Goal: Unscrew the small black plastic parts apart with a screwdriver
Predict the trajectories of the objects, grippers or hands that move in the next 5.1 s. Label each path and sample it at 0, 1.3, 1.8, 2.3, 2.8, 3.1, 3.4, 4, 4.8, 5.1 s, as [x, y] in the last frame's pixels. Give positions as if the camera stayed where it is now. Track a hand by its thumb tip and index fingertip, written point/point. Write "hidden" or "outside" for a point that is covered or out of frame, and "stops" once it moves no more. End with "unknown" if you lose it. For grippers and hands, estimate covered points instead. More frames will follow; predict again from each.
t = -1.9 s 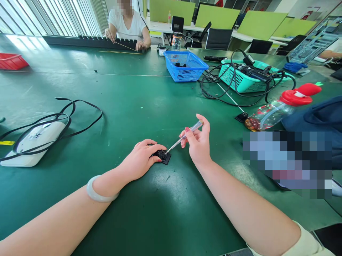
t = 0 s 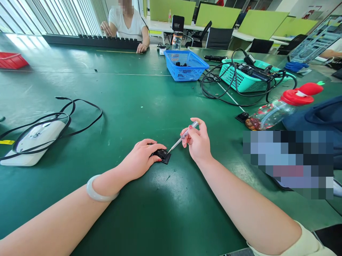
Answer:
clear-handled screwdriver: [183, 137] [186, 137] [186, 140] [185, 148] [167, 180] [176, 168] [185, 151] [184, 155] [179, 156] [175, 162]
right hand: [189, 125]/[192, 121] [190, 129]/[199, 127] [186, 135]/[198, 132] [176, 149]/[188, 145] [153, 185]/[164, 183] [163, 171]/[168, 172] [180, 151]/[179, 155] [177, 155]/[178, 158] [172, 157]/[174, 160] [163, 167]/[169, 168]

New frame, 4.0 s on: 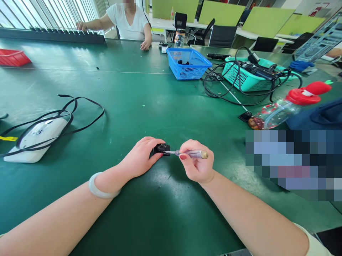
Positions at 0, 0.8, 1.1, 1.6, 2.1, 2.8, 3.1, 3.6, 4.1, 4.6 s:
clear-handled screwdriver: [186, 154] [181, 155] [177, 161] [162, 181] [180, 159] [159, 177] [163, 175] [188, 151] [186, 155] [169, 175]
right hand: [179, 153]/[180, 157] [174, 156]/[176, 159] [164, 165]/[171, 167] [152, 185]/[161, 180] [170, 162]/[172, 162] [156, 183]/[158, 180] [156, 181]/[161, 176] [184, 149]/[181, 156] [181, 154]/[180, 161] [161, 174]/[164, 176]

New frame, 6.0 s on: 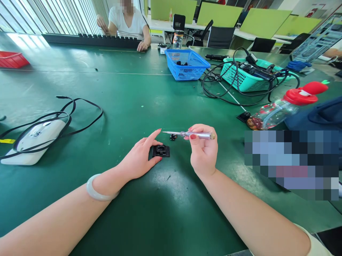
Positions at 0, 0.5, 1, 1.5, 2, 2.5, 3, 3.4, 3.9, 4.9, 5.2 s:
clear-handled screwdriver: [189, 134] [187, 140] [178, 143] [187, 140] [185, 140] [181, 142] [182, 143] [185, 147] [189, 143] [186, 146] [193, 148]
black plastic square housing: [161, 151] [162, 151] [163, 151] [162, 151] [162, 151] [162, 152] [162, 152] [163, 151] [165, 153] [168, 159] [169, 159]
left hand: [160, 157]/[160, 130] [161, 156]/[165, 143] [163, 157]/[165, 147] [163, 157]/[165, 147] [162, 156]/[165, 147] [162, 156]/[165, 146] [162, 156]/[165, 147] [165, 160]/[165, 146] [165, 162]/[166, 144] [166, 165]/[169, 150] [167, 166]/[166, 153]
right hand: [191, 134]/[194, 134] [191, 138]/[201, 126] [175, 145]/[173, 138] [189, 140]/[193, 127] [186, 140]/[188, 130] [180, 142]/[181, 132] [175, 143]/[184, 135] [177, 147]/[185, 140] [188, 143]/[193, 125] [183, 145]/[187, 128] [193, 145]/[197, 136]

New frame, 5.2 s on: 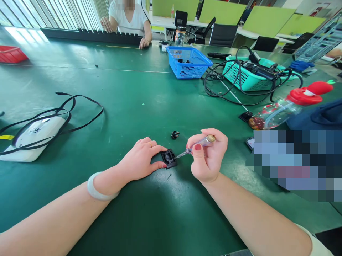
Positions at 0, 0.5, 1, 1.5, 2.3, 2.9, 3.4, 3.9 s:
clear-handled screwdriver: [196, 147] [192, 153] [189, 152] [192, 144] [221, 147] [213, 130] [209, 121] [182, 124]
flat black plastic plate: hidden hidden hidden hidden [163, 144] [163, 145] [156, 146] [155, 146]
left hand: [168, 165]/[167, 151] [169, 171]/[171, 149] [168, 164]/[173, 147] [168, 162]/[175, 150] [154, 149]/[165, 139] [156, 151]/[163, 139] [154, 151]/[157, 136] [150, 150]/[158, 139]
right hand: [195, 144]/[200, 135] [183, 152]/[193, 146] [180, 153]/[184, 148] [189, 138]/[189, 139] [255, 126]/[242, 132] unknown

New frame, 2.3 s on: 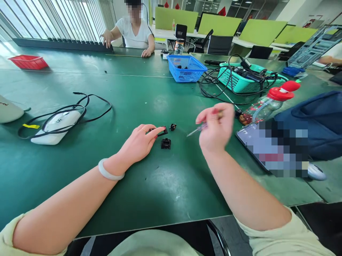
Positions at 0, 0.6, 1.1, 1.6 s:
clear-handled screwdriver: [205, 126] [201, 118] [200, 113] [178, 116]
flat black plastic plate: [162, 132] [162, 133] [156, 134] [156, 135]

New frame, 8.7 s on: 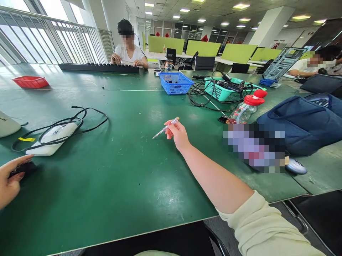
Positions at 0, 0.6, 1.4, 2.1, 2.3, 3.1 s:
clear-handled screwdriver: [166, 128] [169, 130] [177, 134] [174, 136] [172, 139] [175, 137]
small black plastic assembly: hidden [83, 160] [155, 145] stops
right hand: [167, 121]/[166, 125] [168, 119]/[171, 126] [173, 121]/[178, 129] [170, 128]/[171, 140] [166, 133]/[168, 143] [171, 131]/[174, 139]

